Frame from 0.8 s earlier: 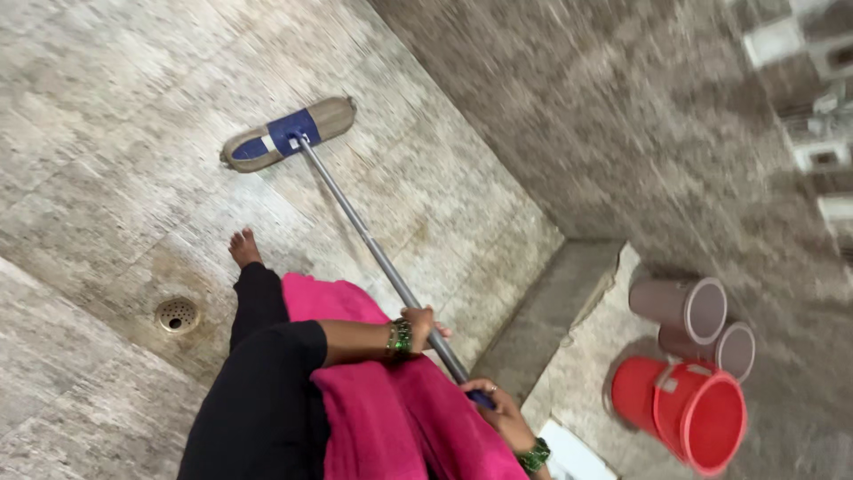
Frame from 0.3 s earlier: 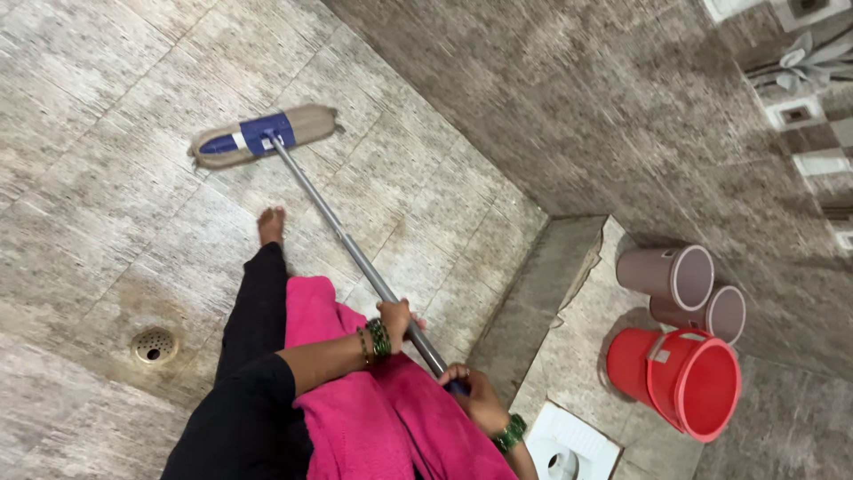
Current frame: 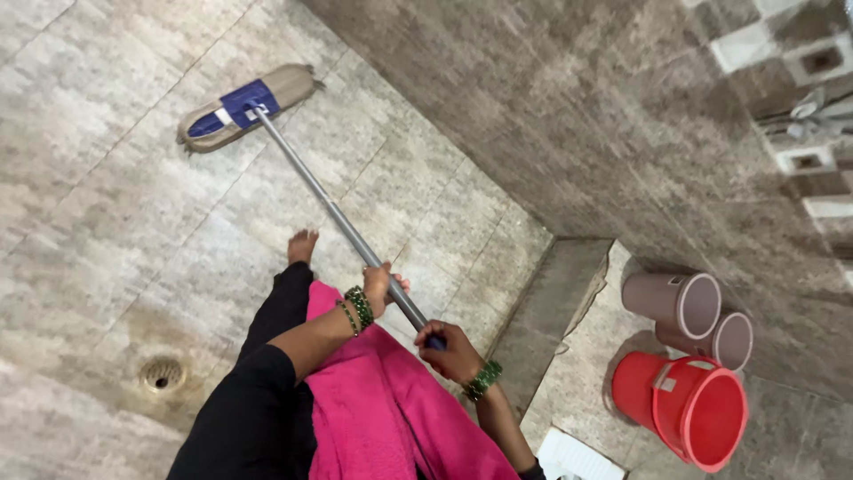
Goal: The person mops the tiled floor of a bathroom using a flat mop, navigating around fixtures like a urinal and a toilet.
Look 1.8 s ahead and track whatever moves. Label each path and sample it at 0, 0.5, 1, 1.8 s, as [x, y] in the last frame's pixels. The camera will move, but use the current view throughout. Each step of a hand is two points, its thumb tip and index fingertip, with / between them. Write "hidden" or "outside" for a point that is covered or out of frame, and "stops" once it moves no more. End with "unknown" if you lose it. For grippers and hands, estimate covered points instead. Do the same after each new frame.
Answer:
flat mop with blue head and metal handle: [315, 185] [267, 103] [297, 134] [470, 276]
left hand: [388, 264]/[391, 268] [331, 180]/[337, 187] [355, 216]/[354, 223] [460, 370]/[457, 367]
right hand: [420, 353]/[419, 344] [365, 251]/[358, 234] [396, 298]/[401, 288] [451, 474]/[460, 473]

